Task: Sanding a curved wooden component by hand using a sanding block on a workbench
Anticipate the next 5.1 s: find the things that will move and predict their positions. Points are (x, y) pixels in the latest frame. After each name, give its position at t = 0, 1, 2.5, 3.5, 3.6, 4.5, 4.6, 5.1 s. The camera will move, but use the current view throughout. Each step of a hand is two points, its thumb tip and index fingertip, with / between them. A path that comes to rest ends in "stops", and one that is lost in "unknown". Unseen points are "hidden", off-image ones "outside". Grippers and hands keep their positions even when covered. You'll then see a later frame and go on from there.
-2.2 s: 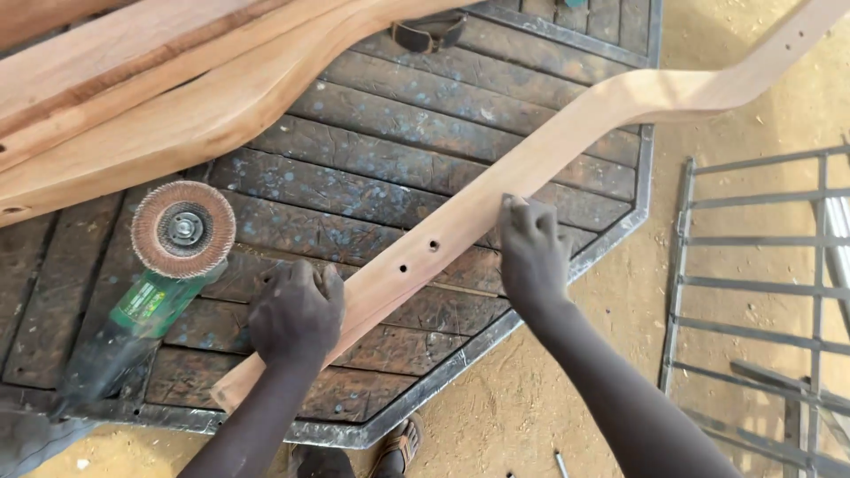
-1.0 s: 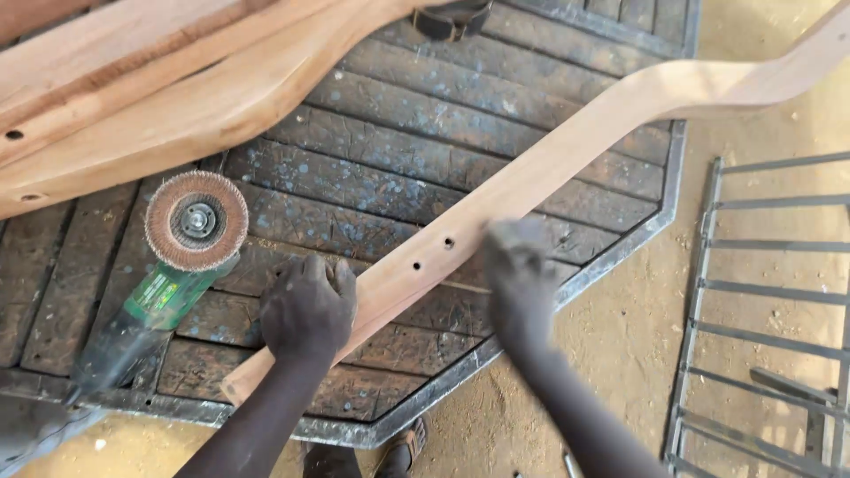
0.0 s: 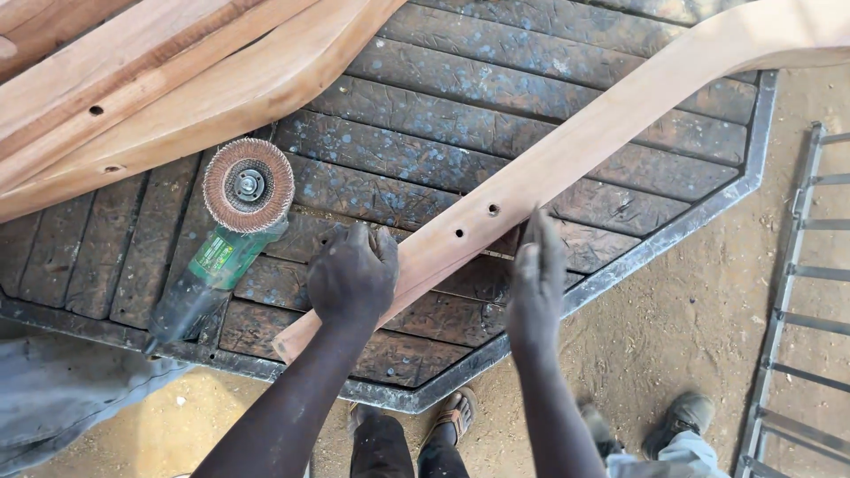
long curved wooden piece with drilled holes: (600, 127) (630, 164) (649, 174) (648, 173) (645, 182) (651, 179) (654, 174) (652, 170)
flat grey sanding block: (534, 231) (529, 338) (545, 361) (565, 327) (563, 330) (577, 309) (552, 352) (554, 347)
left hand: (380, 232)/(366, 258) (466, 352)/(442, 355) (557, 284)/(545, 258) (560, 282)/(547, 256) (560, 282)/(548, 254) stops
right hand: (539, 242)/(548, 203) (528, 338)/(553, 315) (563, 324)/(571, 333) (586, 295)/(610, 304) (584, 296)/(607, 309) (596, 274)/(633, 288) (569, 313)/(603, 323) (568, 312)/(596, 322)

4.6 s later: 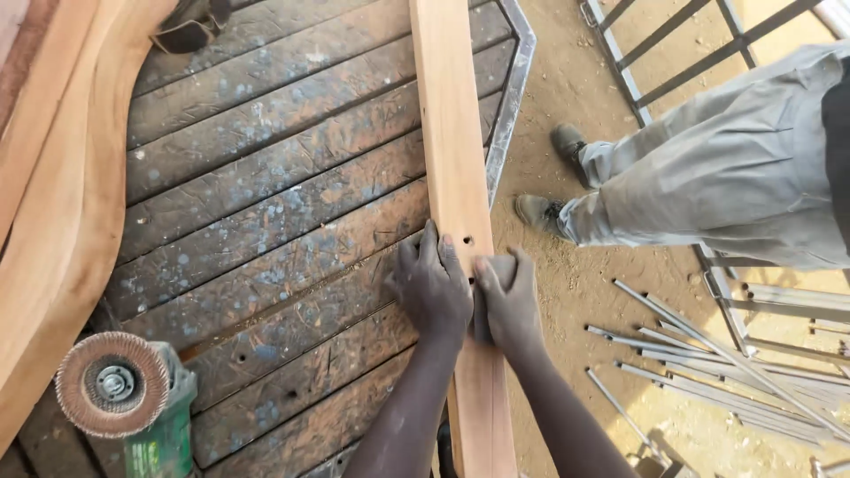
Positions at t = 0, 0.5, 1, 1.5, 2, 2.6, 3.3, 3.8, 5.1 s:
flat grey sanding block: (491, 292) (491, 286) (490, 297) (486, 244) (491, 210) (491, 273) stops
right hand: (477, 256)/(511, 236) (477, 254)/(506, 239) (476, 256)/(497, 247) (480, 209)/(499, 208) (481, 186)/(494, 188) (485, 228)/(493, 231) (490, 229)/(495, 237) (487, 220)/(493, 231) (485, 233)/(498, 233)

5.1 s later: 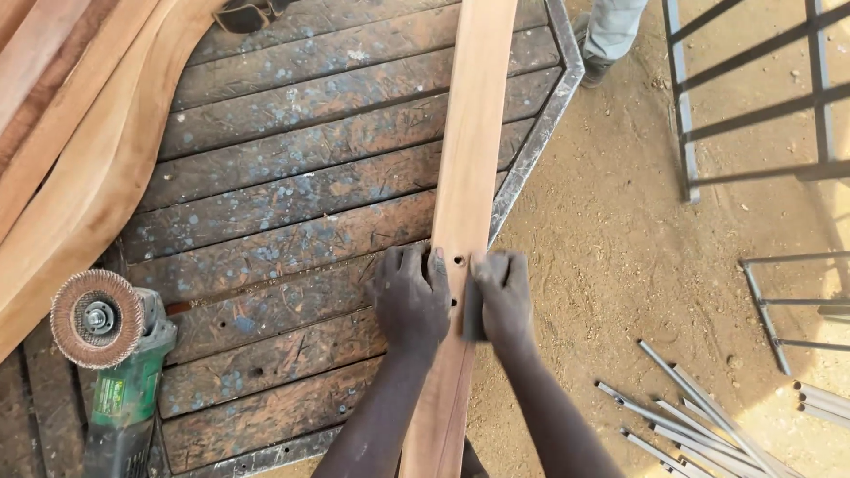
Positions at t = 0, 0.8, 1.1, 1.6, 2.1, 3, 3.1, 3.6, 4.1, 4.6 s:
long curved wooden piece with drilled holes: (474, 123) (475, 121) (477, 104) (483, 90) (483, 88) (479, 85) (474, 97) (457, 169) (429, 191) (438, 268)
flat grey sanding block: (478, 296) (490, 253) (490, 236) (492, 235) (489, 216) (474, 135) (469, 147) (429, 315) (411, 470) outside
left hand: (437, 248)/(426, 249) (440, 237)/(428, 246) (444, 197)/(429, 212) (439, 191)/(430, 207) (434, 197)/(429, 206) (430, 199)/(423, 205) (428, 199)/(424, 204) (418, 414)/(405, 400) outside outside
right hand: (476, 254)/(493, 258) (477, 216)/(500, 223) (484, 190)/(503, 204) (481, 188)/(506, 196) (474, 169)/(504, 171) (441, 154)/(470, 104) (430, 189)/(467, 120) (407, 377)/(422, 287) outside/(400, 477) outside

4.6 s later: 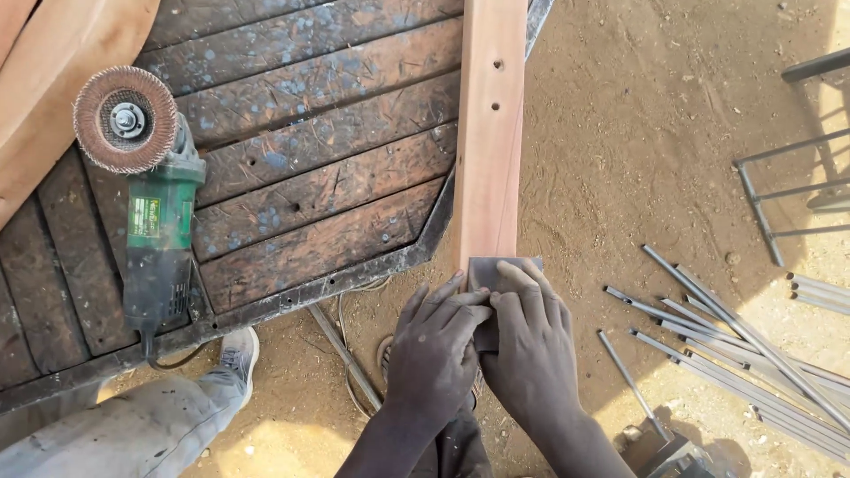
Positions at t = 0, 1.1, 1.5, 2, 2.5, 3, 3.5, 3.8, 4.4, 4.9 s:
long curved wooden piece with drilled holes: (495, 16) outside (472, 6) outside outside outside outside outside outside outside
flat grey sanding block: (499, 292) (497, 215) (456, 226) (454, 207) (453, 236) (453, 228) (450, 136) (464, 163) (459, 217) (453, 180)
left hand: (464, 340)/(493, 313) (456, 280)/(443, 257) (400, 269)/(394, 271) (416, 239)/(414, 229) (402, 264)/(404, 230) (437, 319)/(393, 240) (411, 317)/(394, 229) (409, 317)/(390, 225) (380, 252)/(388, 194) (385, 259)/(396, 195)
right hand: (487, 328)/(490, 308) (465, 235)/(483, 192) (426, 240)/(427, 206) (428, 250)/(422, 200) (413, 258)/(409, 213) (449, 270)/(416, 214) (450, 195)/(421, 132) (464, 201)/(436, 156) (453, 229)/(428, 184) (452, 211)/(425, 163)

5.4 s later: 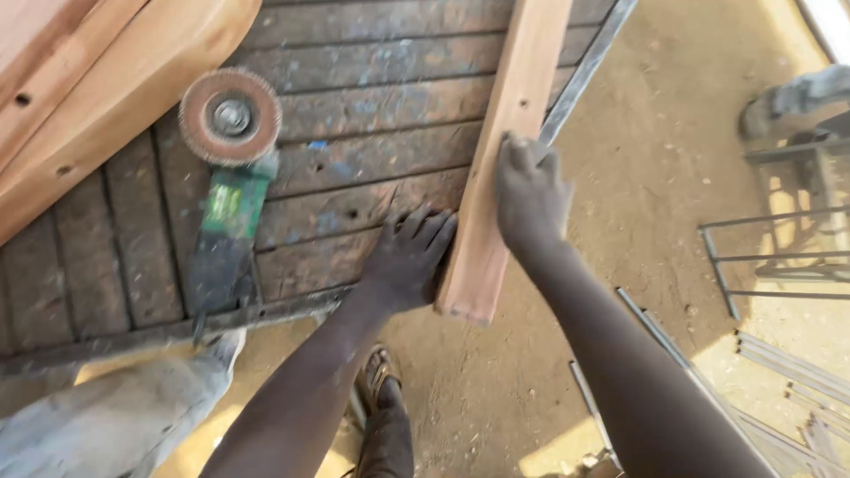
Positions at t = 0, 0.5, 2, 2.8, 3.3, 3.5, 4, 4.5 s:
long curved wooden piece with drilled holes: (541, 19) (549, 51) (524, 124) (519, 140) (534, 107) (532, 113) (536, 100) (541, 96)
flat grey sanding block: (529, 163) (517, 241) (513, 281) (498, 308) (518, 324) (532, 276) (524, 251) (527, 308)
left hand: (427, 276)/(454, 224) (427, 286)/(455, 231) (427, 280)/(455, 233) (439, 291)/(456, 236) (440, 292)/(456, 237) (442, 287)/(459, 235) (452, 296)/(462, 233) (445, 290)/(463, 230)
right hand: (512, 197)/(506, 160) (499, 257)/(493, 219) (491, 321)/(481, 273) (480, 339)/(477, 288) (501, 346)/(500, 297) (513, 303)/(515, 258) (532, 263)/(521, 232) (524, 340)/(519, 296)

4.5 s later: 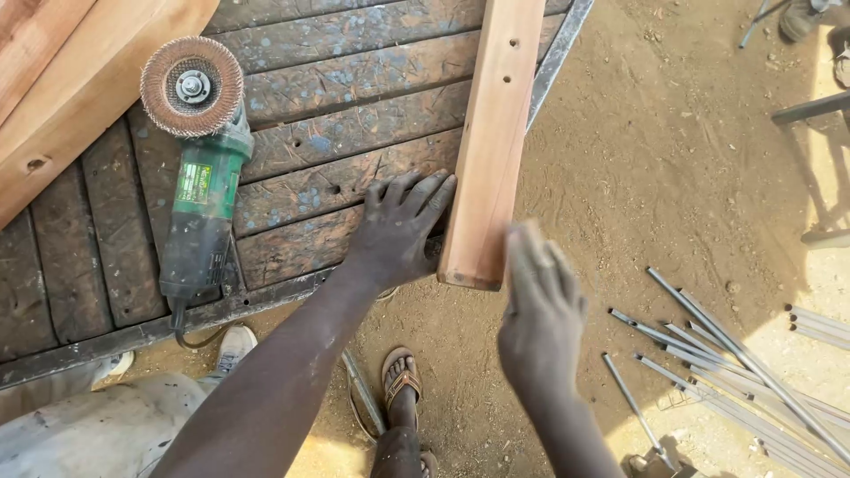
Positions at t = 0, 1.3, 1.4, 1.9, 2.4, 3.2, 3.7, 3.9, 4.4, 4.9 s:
long curved wooden piece with drilled holes: (514, 13) (508, 27) (509, 54) (517, 24) outside outside outside outside stops
flat grey sanding block: (526, 255) (519, 172) (529, 138) (496, 426) (493, 390) (541, 97) (554, 71) (548, 57) (554, 65) (552, 67)
left hand: (438, 256)/(448, 183) (427, 259)/(448, 190) (434, 255)/(448, 189) (449, 264)/(446, 187) (449, 254)/(457, 190) (472, 193)/(459, 177) (490, 119)/(473, 122) (485, 113)/(469, 112) (490, 113)/(470, 104) (485, 100)/(469, 103)
right hand: (527, 294)/(515, 241) (493, 192)/(473, 157) (504, 170)/(482, 137) (505, 451)/(497, 407) (503, 405)/(504, 357) (528, 118)/(511, 93) (540, 105)/(534, 58) (536, 99)/(530, 47) (531, 104)/(534, 50) (536, 95)/(530, 42)

